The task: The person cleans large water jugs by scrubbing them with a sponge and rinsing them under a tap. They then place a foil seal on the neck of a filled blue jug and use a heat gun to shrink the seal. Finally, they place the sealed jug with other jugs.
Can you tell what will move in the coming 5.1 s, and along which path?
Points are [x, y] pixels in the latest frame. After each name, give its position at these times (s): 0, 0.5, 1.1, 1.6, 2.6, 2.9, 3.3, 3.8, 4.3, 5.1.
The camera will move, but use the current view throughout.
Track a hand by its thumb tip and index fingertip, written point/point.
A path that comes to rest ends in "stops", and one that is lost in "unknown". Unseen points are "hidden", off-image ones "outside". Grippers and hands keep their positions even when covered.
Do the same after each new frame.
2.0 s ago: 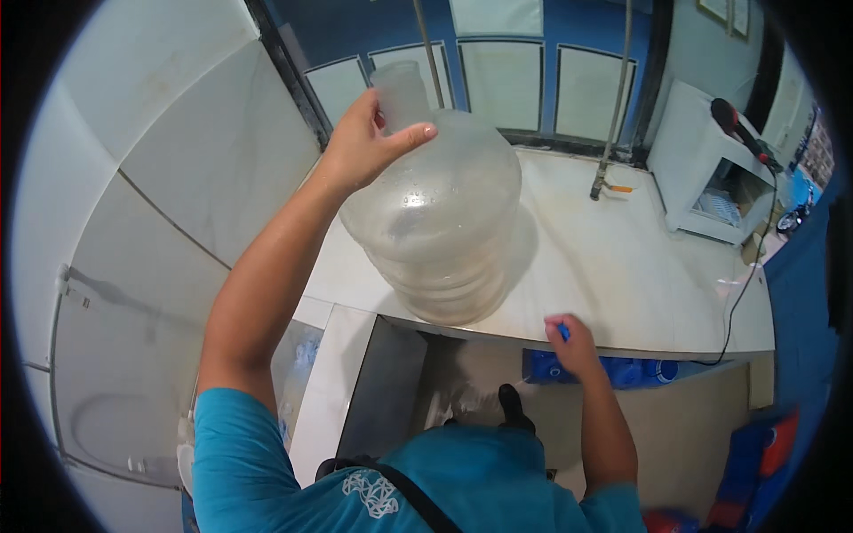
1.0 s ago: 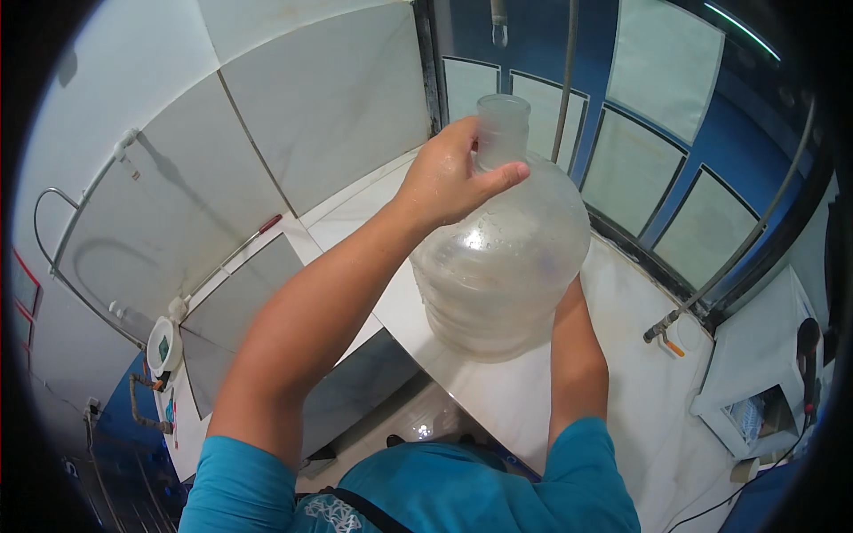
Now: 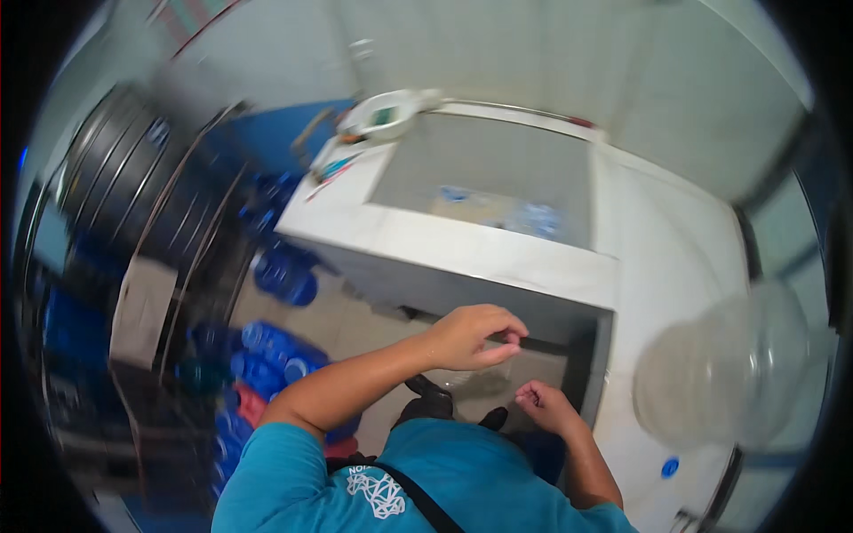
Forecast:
teal large water jug: [203, 373] [203, 373] [203, 373] [203, 373] [203, 373] [203, 373] [203, 373] [203, 373] [207, 378] [181, 325]
small blue jug cap: hidden [177, 372] [177, 372] [177, 372] [177, 372] [177, 372] [177, 372] [177, 372] [188, 373] [161, 297]
left hand: [513, 352]/[522, 331] [281, 404]/[272, 401] [288, 401]/[287, 409] [283, 375]/[285, 384] [284, 425]/[290, 434] [265, 407]/[269, 416] [267, 409]/[262, 421] [278, 412]/[274, 421] [281, 413]/[277, 422] [226, 354]/[222, 362]
right hand: [518, 400]/[520, 396] [353, 332]/[355, 327] [264, 357]/[264, 357] [280, 288]/[284, 286] [249, 298]/[251, 295] [250, 352]/[252, 351] [248, 358]/[246, 359] [198, 367]/[190, 367] [197, 370]/[189, 371] [176, 292]/[166, 289]

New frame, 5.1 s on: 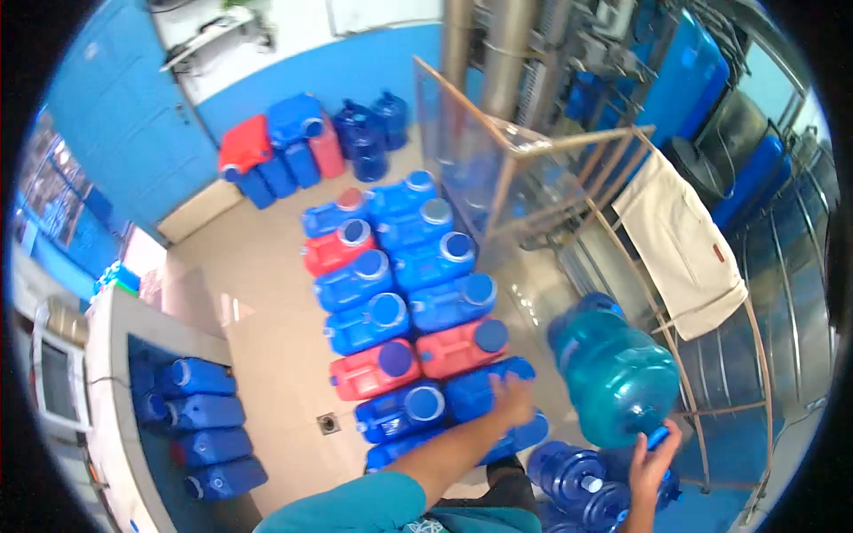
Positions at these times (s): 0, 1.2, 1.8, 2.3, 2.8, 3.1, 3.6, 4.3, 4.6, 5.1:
teal large water jug: [617, 376] [331, 492] outside hidden hidden hidden hidden hidden hidden hidden
small blue jug cap: [657, 437] outside hidden hidden hidden hidden hidden hidden hidden hidden
left hand: [528, 409]/[530, 385] outside unknown
right hand: [646, 439]/[667, 422] outside unknown

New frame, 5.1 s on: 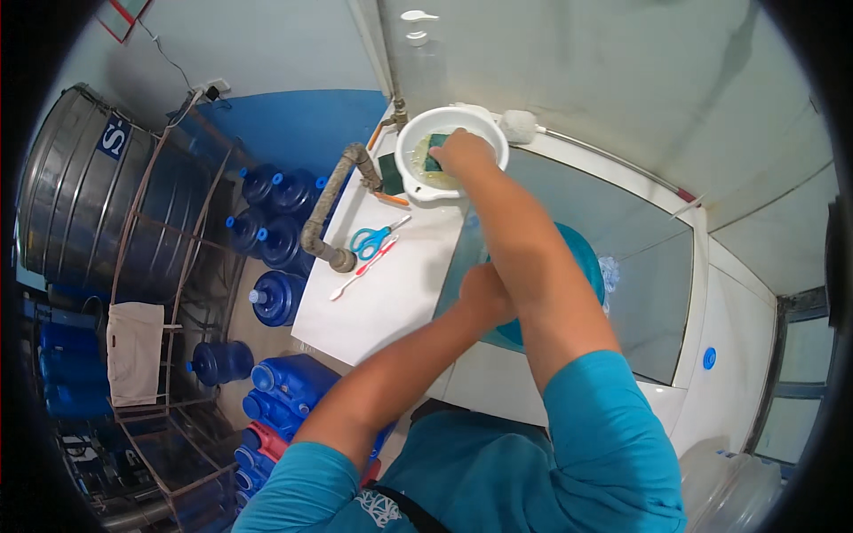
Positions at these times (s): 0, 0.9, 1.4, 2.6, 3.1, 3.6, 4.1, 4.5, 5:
teal large water jug: [566, 280] [623, 291] [623, 281] [614, 276] [616, 283] [619, 280] [619, 278] [574, 284] [576, 264]
yellow and green sponge: [436, 152] [598, 201] [665, 247] [656, 197] [655, 207] [654, 217] [645, 207] [475, 133] [454, 156]
left hand: [529, 291]/[518, 273] [624, 270]/[647, 258] [668, 238]/[663, 220] [644, 241]/[635, 203] [636, 262]/[633, 241] [645, 259]/[643, 220] [641, 253]/[634, 207] [576, 245]/[586, 208] [578, 201]/[552, 187]
right hand: [440, 154]/[460, 147] [603, 222]/[602, 197] [661, 266]/[667, 245] [660, 227]/[663, 212] [643, 257]/[632, 249] [672, 250]/[668, 245] [668, 224]/[664, 219] [517, 151]/[504, 123] [665, 185]/[662, 188]

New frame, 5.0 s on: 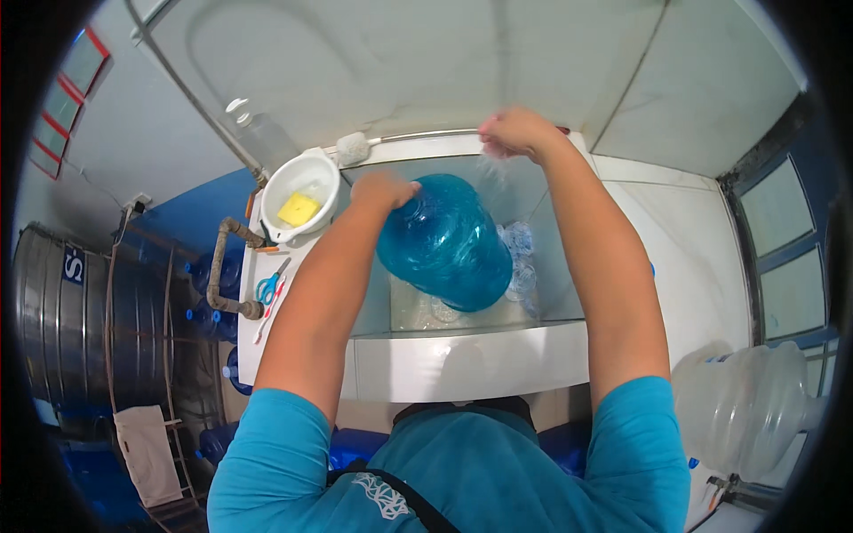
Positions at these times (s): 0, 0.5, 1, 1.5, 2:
teal large water jug: [444, 243] [483, 242] [482, 233] [492, 231] [499, 227]
left hand: [415, 188]/[393, 187] [491, 158]/[489, 148] [482, 150]/[467, 154] [496, 158]/[486, 153] [499, 156]/[483, 148]
right hand: [483, 130]/[484, 134] [478, 135]/[474, 124] [528, 312]/[529, 323] [672, 295]/[686, 294] [563, 180]/[566, 164]

